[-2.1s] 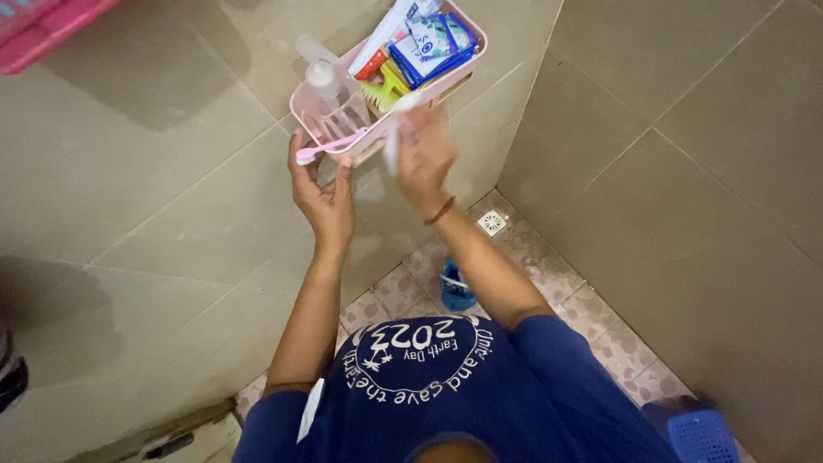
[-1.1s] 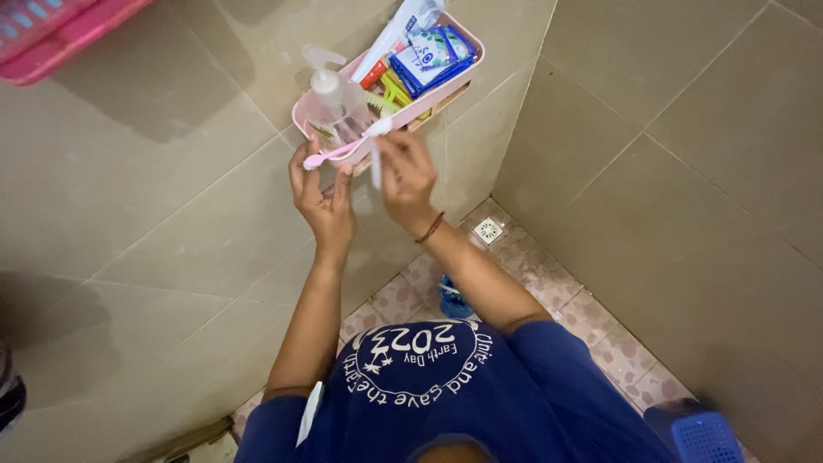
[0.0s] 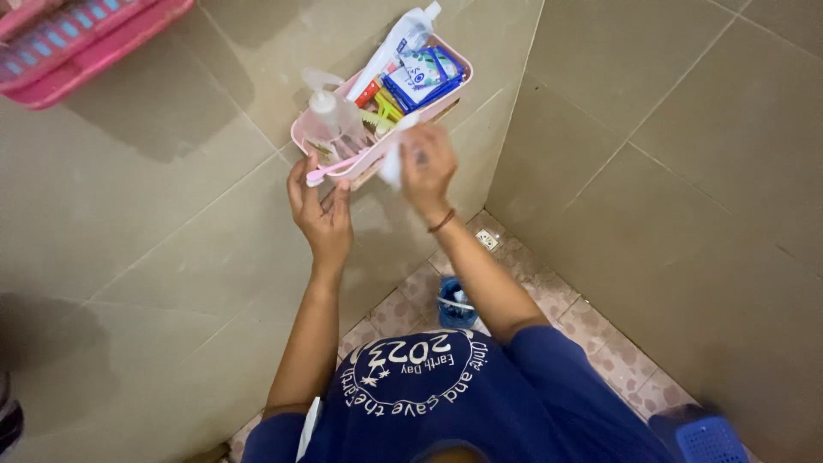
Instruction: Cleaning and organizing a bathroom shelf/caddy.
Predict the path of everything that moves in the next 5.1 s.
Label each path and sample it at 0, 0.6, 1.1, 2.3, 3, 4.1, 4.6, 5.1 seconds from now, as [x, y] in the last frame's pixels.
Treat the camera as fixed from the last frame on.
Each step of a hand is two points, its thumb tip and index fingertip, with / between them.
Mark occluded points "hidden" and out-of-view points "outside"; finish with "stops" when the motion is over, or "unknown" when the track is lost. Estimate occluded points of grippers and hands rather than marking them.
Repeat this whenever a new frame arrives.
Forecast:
white cleaning wipe: [393, 157] [385, 169] [393, 159] [356, 173] [436, 126] [438, 133] [423, 145] [412, 158]
left hand: [344, 180]/[316, 151] [343, 178]/[311, 149] [349, 178]/[320, 150] [333, 177]/[322, 151] [341, 180]/[315, 149] [357, 177]/[313, 145] stops
right hand: [405, 138]/[405, 133] [395, 147]/[393, 142] [403, 144]/[401, 137] [369, 176]/[366, 169] [433, 131]/[435, 123] [447, 126]/[442, 118] [434, 142]/[431, 130] [418, 149]/[417, 140]

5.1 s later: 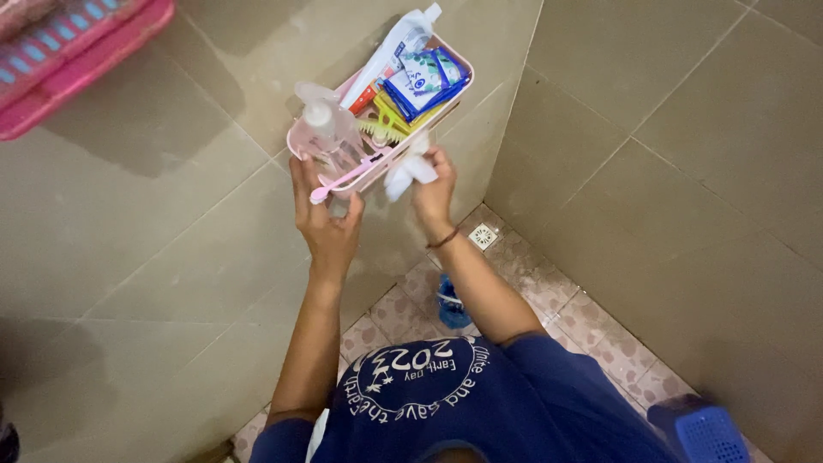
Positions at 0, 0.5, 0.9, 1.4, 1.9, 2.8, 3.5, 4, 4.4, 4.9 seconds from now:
white cleaning wipe: [410, 168] [405, 172] [402, 177] [434, 143] [419, 161] [444, 133] [378, 197] [373, 201] [389, 208] [464, 147]
right hand: [416, 159]/[415, 151] [405, 158]/[405, 147] [400, 160]/[399, 149] [434, 126]/[433, 116] [414, 145]/[414, 127] [446, 113]/[437, 104] [375, 192]/[379, 170] [368, 195]/[369, 179] [394, 195]/[389, 190] [451, 59]/[438, 53]

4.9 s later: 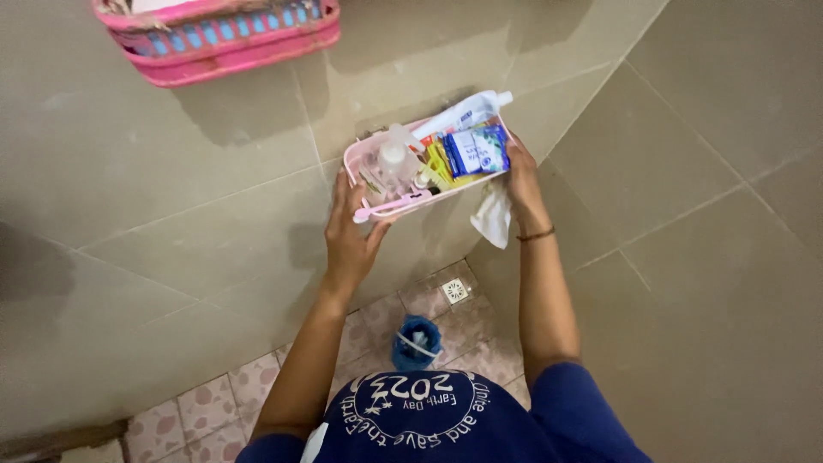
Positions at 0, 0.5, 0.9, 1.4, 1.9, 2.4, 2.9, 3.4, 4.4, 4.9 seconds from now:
white cleaning wipe: [492, 216] [498, 219] [508, 207] [514, 209] [528, 174] [508, 147] [519, 157] [530, 167] [423, 228] [396, 242]
left hand: [391, 219]/[360, 182] [391, 217]/[362, 174] [393, 218]/[359, 179] [395, 218]/[357, 179] [402, 219]/[349, 177] [405, 203]/[350, 153] [410, 209]/[346, 159] [403, 239]/[340, 157] [392, 240]/[354, 176] [397, 241]/[362, 178]
right hand: [509, 141]/[496, 129] [510, 140]/[486, 149] [514, 128]/[493, 130] [508, 123]/[489, 124] [482, 118]/[461, 86] [481, 109]/[458, 100] [471, 109]/[453, 100] [484, 122]/[463, 101] [434, 225]/[437, 218] [412, 236]/[408, 228]

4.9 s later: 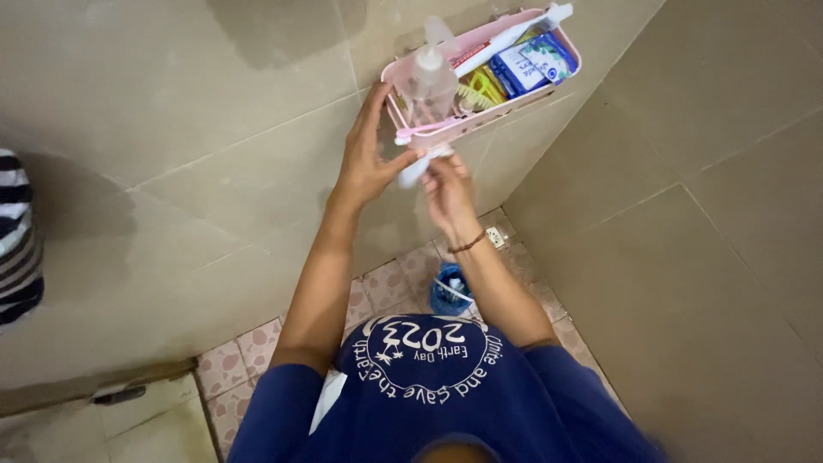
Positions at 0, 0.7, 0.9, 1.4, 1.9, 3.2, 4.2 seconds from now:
white cleaning wipe: [422, 163] [444, 198] [424, 195] [369, 86] [390, 126] [511, 113] hidden
clear pump bottle: [431, 80] [431, 80] [431, 80] [431, 80] [431, 80] [397, 76] [429, 186]
left hand: [424, 155]/[385, 81] [429, 208]/[434, 193] [410, 199]/[425, 186] [379, 105]/[366, 79] [400, 139]/[397, 128] [380, 56]/[392, 31] [398, 146]/[413, 155]
right hand: [438, 156]/[435, 147] [458, 176]/[453, 163] [430, 194]/[432, 183] [470, 165]/[462, 156] [486, 137]/[504, 100] [536, 116]/[545, 106] [403, 122]/[392, 126]

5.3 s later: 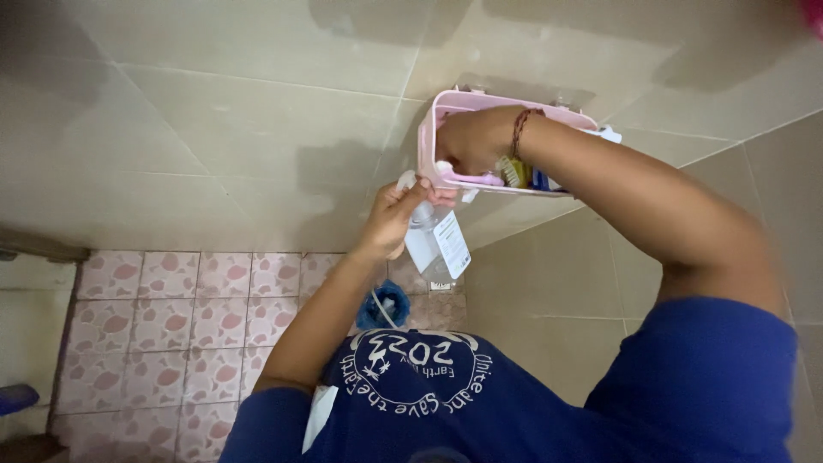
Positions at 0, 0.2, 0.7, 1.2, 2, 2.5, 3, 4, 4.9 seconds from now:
right hand: [463, 174]/[463, 171] [466, 180]/[463, 175] [449, 175]/[454, 172] [471, 122]/[449, 112] [448, 134]/[447, 116] [452, 118]/[455, 111] [451, 176]/[448, 171] [468, 176]/[468, 171] [472, 176]/[463, 173]

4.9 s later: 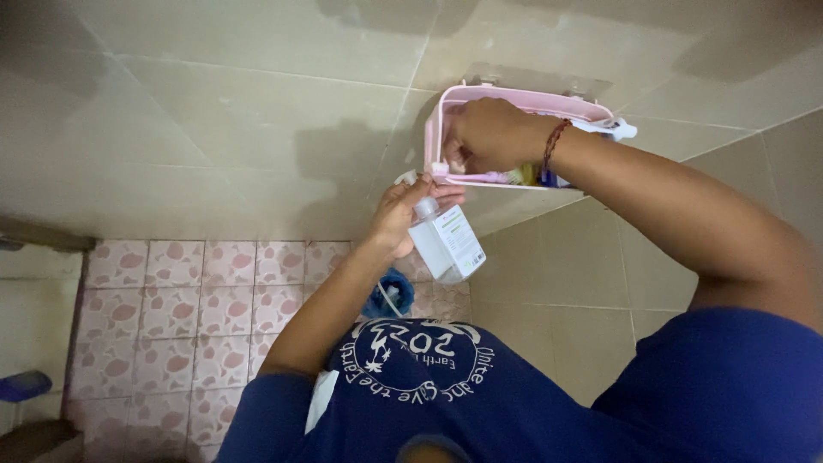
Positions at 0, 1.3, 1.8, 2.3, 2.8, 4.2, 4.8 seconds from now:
white cleaning wipe: hidden hidden hidden hidden [555, 130] [541, 207] [473, 228]
clear pump bottle: [444, 238] [443, 238] [442, 240] [442, 243] [383, 237] [475, 144] [460, 137]
left hand: [426, 176]/[443, 181] [424, 176]/[444, 179] [426, 176]/[447, 182] [428, 181]/[446, 183] [360, 195]/[375, 204] [490, 122]/[498, 117] [404, 142]/[401, 108]
right hand: [474, 169]/[465, 166] [468, 174]/[462, 176] [460, 128]/[453, 125] [453, 135]/[459, 140] [572, 140]/[564, 125] [562, 209]/[558, 202] [463, 226]/[479, 221]

